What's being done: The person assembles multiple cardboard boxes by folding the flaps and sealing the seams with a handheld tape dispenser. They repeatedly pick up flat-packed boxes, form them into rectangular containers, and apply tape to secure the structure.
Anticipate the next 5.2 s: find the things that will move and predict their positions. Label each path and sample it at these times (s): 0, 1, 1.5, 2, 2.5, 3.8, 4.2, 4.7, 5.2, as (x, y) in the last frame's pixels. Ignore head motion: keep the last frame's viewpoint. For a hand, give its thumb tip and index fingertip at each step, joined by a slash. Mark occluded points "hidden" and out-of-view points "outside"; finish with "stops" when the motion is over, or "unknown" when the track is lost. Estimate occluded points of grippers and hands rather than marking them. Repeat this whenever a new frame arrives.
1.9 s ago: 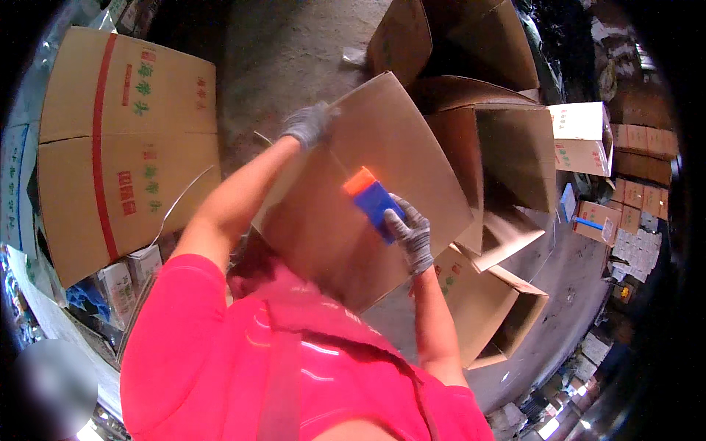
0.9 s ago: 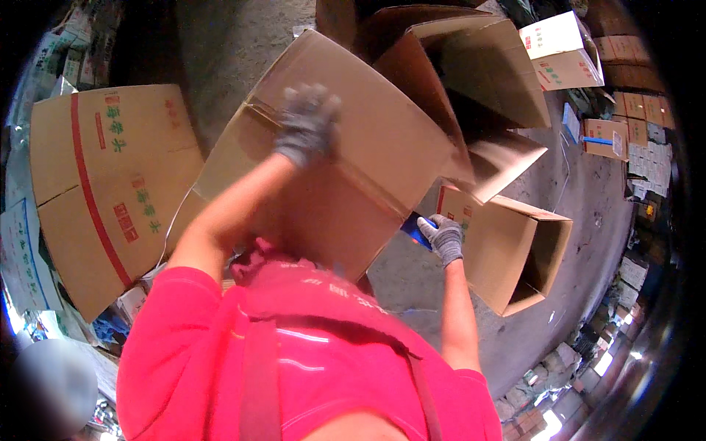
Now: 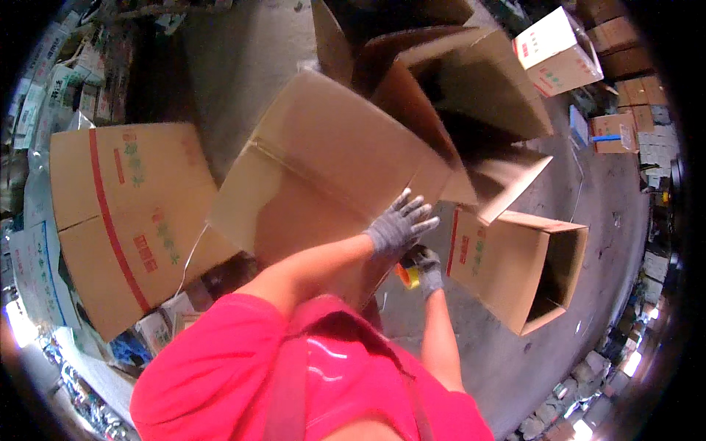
blue and orange tape dispenser: (409, 270) (368, 255) (377, 229) (382, 250) (387, 270) hidden (363, 306) (379, 312) (382, 327)
brown cardboard box with red stripe: (331, 182) (294, 169) (244, 57) (265, 80) stops
brown cardboard box with red stripe: (132, 220) (132, 220) (132, 220) (132, 220) (115, 233) (131, 209) (132, 219) (132, 208) (170, 205)
left hand: (415, 233)/(433, 217) (231, 114)/(234, 109) (330, 237)/(358, 220) (228, 208)/(213, 187) (94, 257)/(78, 258) (94, 193)/(89, 187) (91, 227)/(92, 227) (114, 225)/(102, 218) (129, 215)/(134, 209)
right hand: (407, 251)/(406, 249) (361, 240)/(376, 249) (371, 218)/(372, 220) (401, 313)/(403, 309) (385, 257)/(387, 256) (359, 313)/(366, 312) (364, 295)/(369, 293) (380, 298)/(381, 296) (388, 315)/(390, 312)

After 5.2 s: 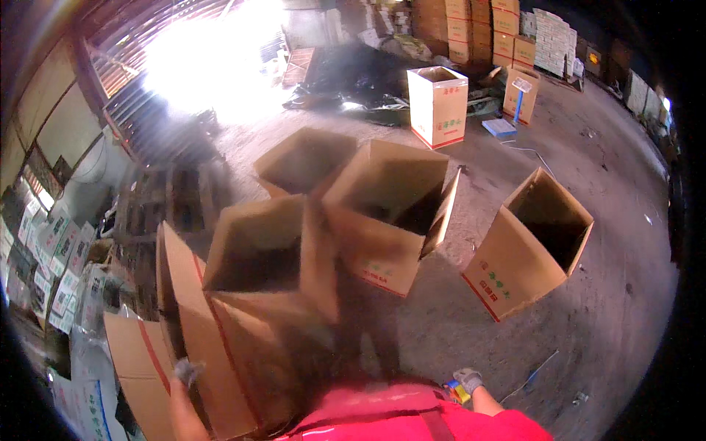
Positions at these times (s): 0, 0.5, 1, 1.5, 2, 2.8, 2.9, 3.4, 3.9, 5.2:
blue and orange tape dispenser: (457, 390) (454, 367) (447, 356) (461, 270) (366, 276) (418, 290) (455, 281) (510, 308) (553, 329) (448, 299)
brown cardboard box with red stripe: (226, 353) (221, 333) (279, 319) (372, 321) (300, 340) (368, 350) (408, 341) (563, 320) (501, 290) (522, 258)
left hand: (194, 357)/(197, 356) (195, 354)/(193, 355) (273, 305)/(276, 305) (331, 317)/(322, 306) (257, 317)/(249, 310) (242, 320)/(225, 316) (271, 326)/(260, 322) (406, 297)/(406, 277) (397, 242)/(401, 225) (408, 333)/(416, 319)
right hand: (452, 376)/(455, 375) (446, 357)/(451, 358) (453, 345)/(449, 340) (460, 281)/(455, 276) (379, 293)/(376, 290) (420, 310)/(417, 300) (463, 300)/(458, 291) (587, 279)/(591, 277) (562, 302)/(557, 311) (460, 296)/(455, 298)

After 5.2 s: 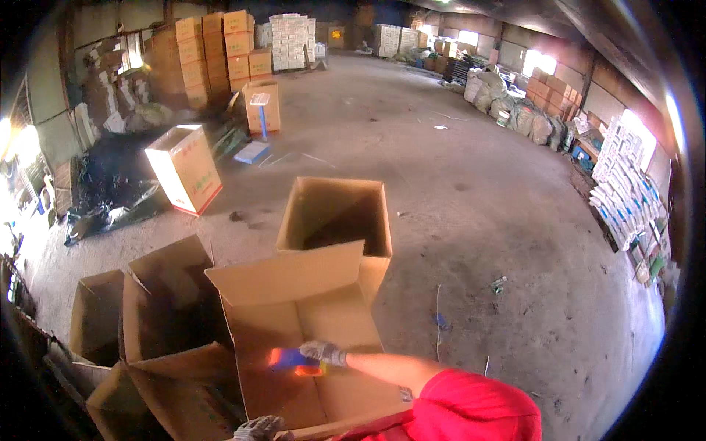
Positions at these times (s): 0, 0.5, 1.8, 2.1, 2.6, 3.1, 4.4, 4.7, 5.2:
blue and orange tape dispenser: (295, 361) (306, 217) (353, 340) (354, 337) (346, 341) (305, 356) (419, 307) (437, 306) (411, 327)
brown cardboard box with red stripe: (303, 342) (310, 345) (328, 357) (322, 359) (326, 362) (318, 364) (326, 357) (329, 357) (320, 363)
left hand: (285, 432)/(279, 416) (278, 357)/(264, 345) (257, 369)/(242, 359) (258, 365)/(245, 358) (320, 349)/(317, 352) (209, 374)/(209, 380) (244, 355)/(243, 363) (244, 354)/(234, 356) (391, 319)/(384, 307)
right hand: (302, 352)/(301, 353) (329, 207)/(320, 205) (365, 329)/(355, 327) (366, 327)/(358, 326) (357, 330)/(348, 330) (314, 353)/(307, 342) (422, 301)/(422, 298) (438, 302)/(443, 294) (409, 332)/(405, 324)

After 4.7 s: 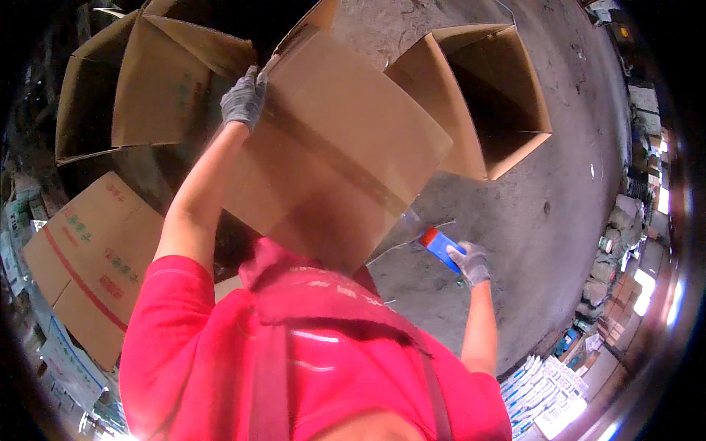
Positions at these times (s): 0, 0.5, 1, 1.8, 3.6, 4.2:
blue and orange tape dispenser: (442, 249) (408, 224) (398, 226) (382, 230) (387, 251) (346, 242)
brown cardboard box with red stripe: (331, 154) (322, 146) (320, 145) (318, 153) hidden hidden
left hand: (264, 75)/(253, 67) (414, 209)/(425, 193) (410, 202)/(424, 188) (265, 94)/(252, 85) (234, 190)/(234, 188) (135, 271)/(120, 268)
right hand: (448, 251)/(457, 249) (402, 224)/(408, 215) (385, 207)/(388, 202) (384, 215)/(387, 215) (399, 241)/(403, 234) (349, 233)/(344, 227)

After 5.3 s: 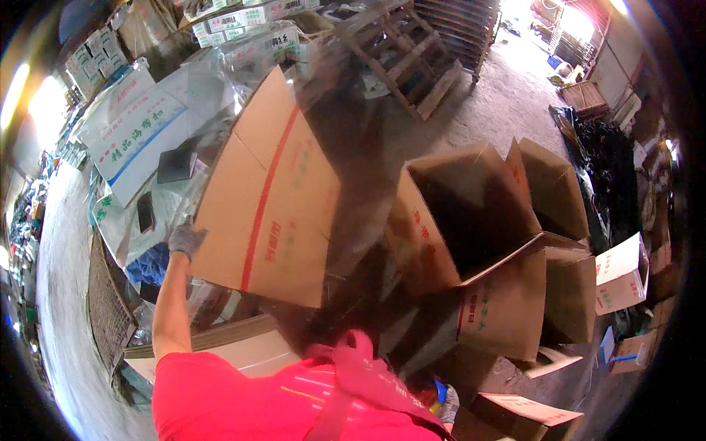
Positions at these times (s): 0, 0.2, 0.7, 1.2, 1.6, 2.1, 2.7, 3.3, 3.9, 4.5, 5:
blue and orange tape dispenser: (437, 395) (430, 399) (408, 428) (386, 432) (432, 432) (458, 419) (481, 424) (487, 439) outside outside outside
brown cardboard box with red stripe: (518, 419) (518, 419) (518, 419) (518, 419) outside outside stops
brown cardboard box with red stripe: (270, 204) (282, 203) (318, 198) (319, 199) (362, 251) (378, 263) (377, 286) (384, 290) (416, 347) (447, 430) (459, 438)
left hand: (202, 230)/(188, 212) (241, 214)/(223, 189) (300, 169)/(298, 171) (338, 180)/(335, 183) (404, 267)/(393, 238) (424, 294)/(425, 282) (400, 300)/(416, 280) (404, 304)/(418, 292) (443, 411)/(453, 409) outside outside
right hand: (452, 387)/(444, 383) (446, 396)/(438, 390) (425, 433)/(421, 424) (401, 430)/(406, 428) (443, 425)/(451, 420) (468, 423)/(469, 415) (486, 437)/(490, 431) outside outside outside outside

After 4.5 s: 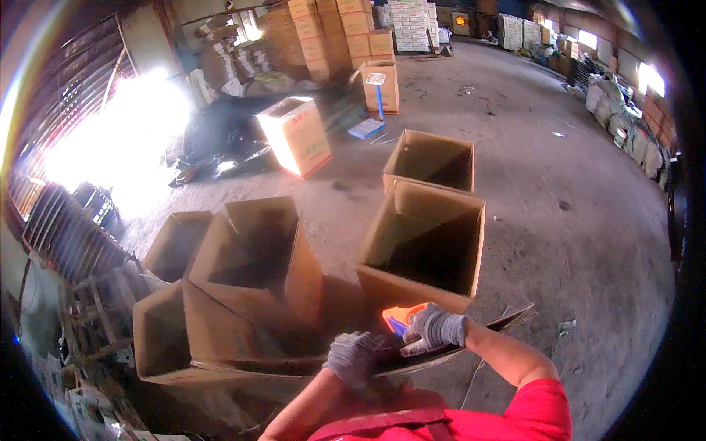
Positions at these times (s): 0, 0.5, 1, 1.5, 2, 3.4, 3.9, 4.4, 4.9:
blue and orange tape dispenser: (404, 320) (408, 301) hidden hidden hidden (286, 326) (287, 352) (289, 220) (327, 302)
brown cardboard box with red stripe: (359, 358) (348, 355) (334, 327) (336, 327) (341, 323) (298, 342) (287, 339) (283, 327) (293, 349)
left hand: (379, 358)/(378, 343) (353, 385)/(355, 367) (270, 384)/(271, 363) (235, 353)/(203, 330) (211, 332)/(207, 323) (294, 396)/(299, 375) (262, 413)/(262, 394) (277, 336)/(264, 323) (248, 342)/(242, 335)
right hand: (406, 347)/(412, 337) (409, 322)/(407, 305) (412, 260)/(426, 253) (394, 262)/(411, 258) (389, 261)/(401, 257) (297, 321)/(297, 308) (289, 346)/(290, 345) (295, 208)/(295, 211) (338, 289)/(336, 289)

